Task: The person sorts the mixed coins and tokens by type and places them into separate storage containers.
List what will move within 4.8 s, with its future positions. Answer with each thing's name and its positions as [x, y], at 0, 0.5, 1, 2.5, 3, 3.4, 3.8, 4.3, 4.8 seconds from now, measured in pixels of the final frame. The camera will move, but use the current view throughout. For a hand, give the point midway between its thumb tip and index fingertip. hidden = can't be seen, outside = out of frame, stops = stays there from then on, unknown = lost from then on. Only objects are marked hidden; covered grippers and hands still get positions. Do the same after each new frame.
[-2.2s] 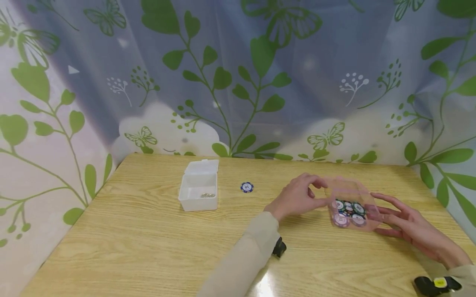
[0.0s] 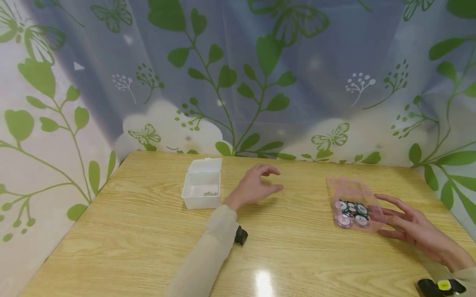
left hand: [279, 179] [268, 177] [258, 178] [254, 184] [256, 185] [257, 185] [257, 187] [256, 187] [261, 183]

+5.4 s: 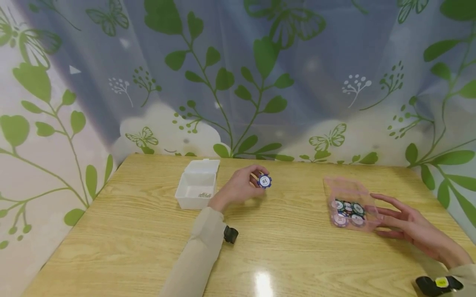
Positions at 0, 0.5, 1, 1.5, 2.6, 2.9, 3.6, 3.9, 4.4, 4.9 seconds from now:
blue and white poker chip: [265, 181] [276, 184] [289, 189] [300, 192] [327, 199] [333, 200] [346, 203] stops
left hand: [265, 181] [275, 184] [289, 188] [299, 191] [326, 200] [331, 201] [343, 203] [343, 202] [335, 199] [311, 192]

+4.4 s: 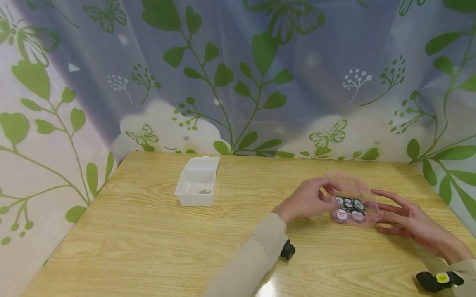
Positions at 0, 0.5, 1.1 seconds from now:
left hand: [335, 196] [311, 188] [290, 186]

